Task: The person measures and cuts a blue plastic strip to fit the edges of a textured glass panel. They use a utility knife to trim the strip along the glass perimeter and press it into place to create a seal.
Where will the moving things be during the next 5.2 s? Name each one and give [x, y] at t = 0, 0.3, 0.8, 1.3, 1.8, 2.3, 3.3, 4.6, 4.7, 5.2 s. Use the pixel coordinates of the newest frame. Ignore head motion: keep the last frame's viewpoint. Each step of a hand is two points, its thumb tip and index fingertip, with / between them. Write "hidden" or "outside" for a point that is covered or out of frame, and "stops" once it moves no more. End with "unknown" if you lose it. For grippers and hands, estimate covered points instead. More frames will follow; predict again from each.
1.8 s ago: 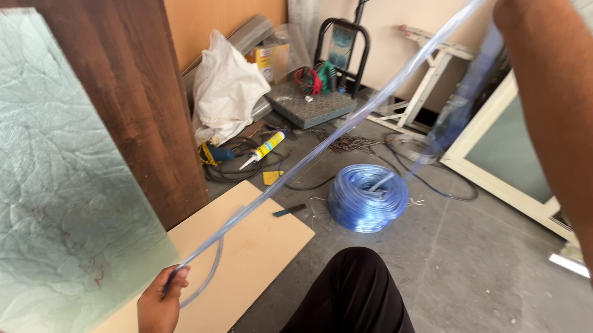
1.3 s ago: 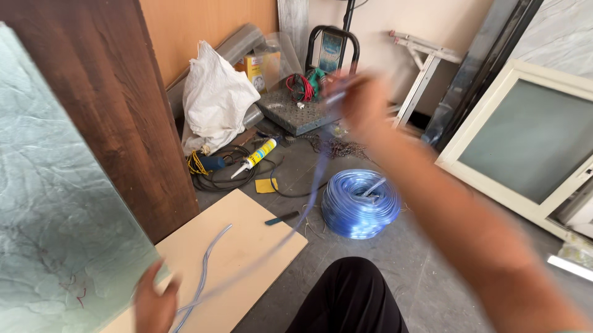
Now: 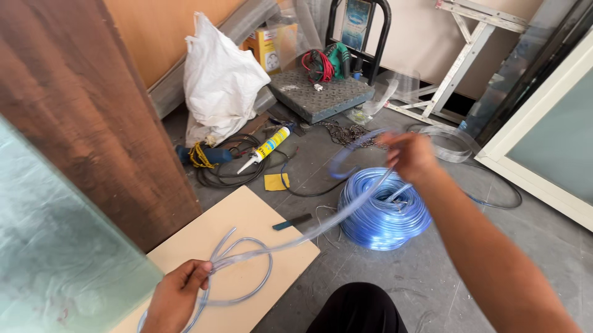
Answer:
translucent blue plastic strip: [310, 236] [310, 203] [295, 216] [300, 260] [143, 286] [45, 238] [34, 251] [92, 317] [92, 315] outside
left hand: [205, 265]/[207, 275] [145, 283]/[149, 286] [84, 305]/[94, 315] [101, 281]/[106, 272] [71, 241]/[65, 226] outside outside outside outside outside
right hand: [395, 140]/[386, 138] [474, 115]/[468, 114] [525, 83]/[524, 81] [415, 41]/[405, 44] [96, 225]/[105, 217] [242, 124]/[250, 119] [165, 152]/[184, 149] [180, 255]/[185, 250] [169, 261]/[172, 249] outside/[97, 330]

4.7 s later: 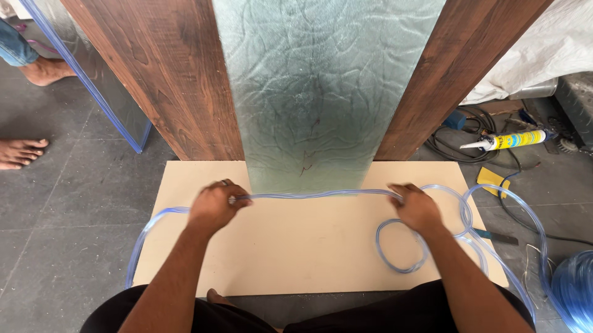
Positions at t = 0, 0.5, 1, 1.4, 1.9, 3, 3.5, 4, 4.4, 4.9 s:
translucent blue plastic strip: [317, 194] [303, 214] [312, 188] [315, 187] [303, 200] outside [418, 21] [405, 53] [415, 47] [377, 21]
textured glass panel: [317, 85] [317, 85] [317, 85] [317, 85] [317, 85] [317, 85] [317, 85] [317, 85] [315, 87] [314, 104]
left hand: [253, 204]/[246, 199] [290, 223]/[287, 215] [244, 201]/[237, 195] [214, 190]/[207, 186] [297, 203]/[288, 189] outside outside outside outside outside
right hand: [384, 197]/[388, 188] [323, 218]/[317, 209] [378, 185]/[379, 182] [428, 195]/[423, 192] [315, 203]/[307, 203] outside outside outside outside outside

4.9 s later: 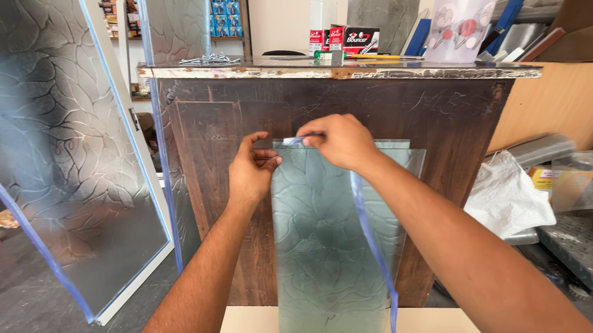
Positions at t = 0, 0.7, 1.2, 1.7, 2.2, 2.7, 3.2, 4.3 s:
translucent blue plastic strip: [365, 222] [346, 226] [343, 227] [349, 231] [384, 220] [375, 219] [371, 217] [441, 214]
left hand: [280, 159]/[265, 135] [282, 163]/[276, 145] [286, 166]/[272, 131] [305, 184]/[287, 150] [316, 187]/[286, 167] [283, 184]/[271, 135] [338, 179]/[325, 137] [363, 186]/[345, 158]
right hand: [303, 142]/[300, 132] [291, 150]/[286, 145] [289, 153]/[284, 149] [308, 165]/[297, 147] [337, 151]/[327, 146] [337, 151]/[329, 146] [337, 152]/[328, 142] [386, 152]/[377, 145]

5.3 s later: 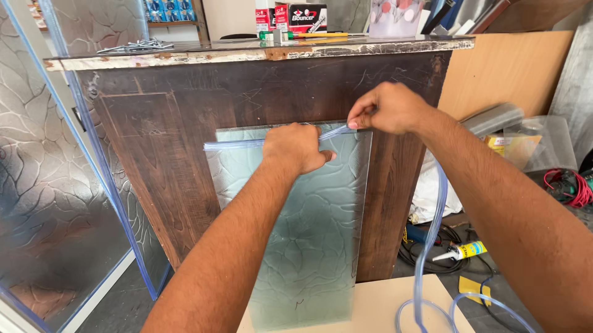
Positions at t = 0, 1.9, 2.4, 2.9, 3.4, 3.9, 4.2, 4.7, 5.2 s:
translucent blue plastic strip: [442, 194] [407, 216] [409, 181] [402, 148] [408, 151] [396, 140] [402, 243] [404, 196] [404, 199]
blue and black cutting blade: hidden outside [477, 235] [382, 132] stops
textured glass panel: [296, 240] [323, 215] [320, 233] [316, 245] [323, 247] [317, 244] [314, 246] [306, 243] [305, 242]
left hand: [334, 159]/[314, 147] [353, 147]/[332, 127] [365, 129]/[354, 129] [368, 134]/[366, 129] [370, 135]/[367, 129] [369, 136]/[364, 127] [369, 138]/[363, 129] stops
right hand: [352, 128]/[352, 120] outside/[487, 328] [479, 246]/[482, 241] [386, 152]/[388, 137] [382, 154]/[385, 157] [381, 146]/[384, 151] [381, 153]/[386, 152] [390, 136]/[398, 140] [389, 142]/[397, 145]

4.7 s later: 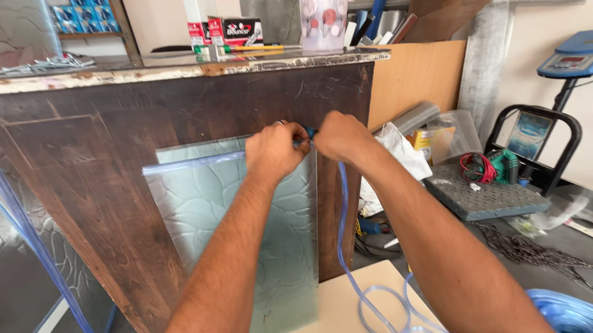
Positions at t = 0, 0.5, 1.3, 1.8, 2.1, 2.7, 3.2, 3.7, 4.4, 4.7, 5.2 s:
translucent blue plastic strip: [344, 194] [344, 197] [345, 193] [344, 222] [344, 243] [339, 211] [339, 193] [351, 204] [346, 245] [345, 237] [334, 202]
blue and black cutting blade: [312, 134] [314, 137] [316, 116] [320, 129] [311, 142] [307, 134] [327, 119] [319, 117] [308, 135] [307, 134] [312, 138]
right hand: [325, 142]/[332, 144] [324, 147]/[332, 149] [321, 138]/[321, 138] [325, 148]/[323, 149] [316, 158]/[323, 155] [312, 150]/[319, 160] [323, 139]/[328, 144] [329, 133]/[333, 124] [314, 158]/[319, 150] [313, 149]/[315, 144] [322, 149]/[321, 148]

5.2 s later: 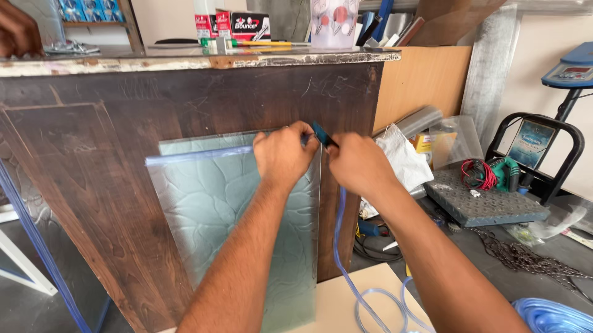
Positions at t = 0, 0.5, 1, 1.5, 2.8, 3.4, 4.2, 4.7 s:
translucent blue plastic strip: [342, 203] [344, 200] [343, 201] [342, 200] [357, 223] [345, 200] [326, 203] [324, 211]
blue and black cutting blade: [322, 136] [321, 131] [321, 131] [318, 123] [316, 129] [330, 124] [333, 152] [335, 165]
left hand: [315, 140]/[308, 137] [315, 139]/[309, 139] [314, 139]/[309, 135] [313, 146]/[308, 138] [313, 144]/[308, 136] [321, 168]/[308, 140] [315, 168]/[304, 138] [310, 170]/[303, 134]
right hand: [332, 148]/[331, 147] [330, 138]/[334, 148] [331, 137]/[336, 149] [323, 142]/[328, 150] [320, 144]/[326, 155] [325, 145]/[325, 142] [324, 168]/[324, 161] [327, 174]/[328, 164]

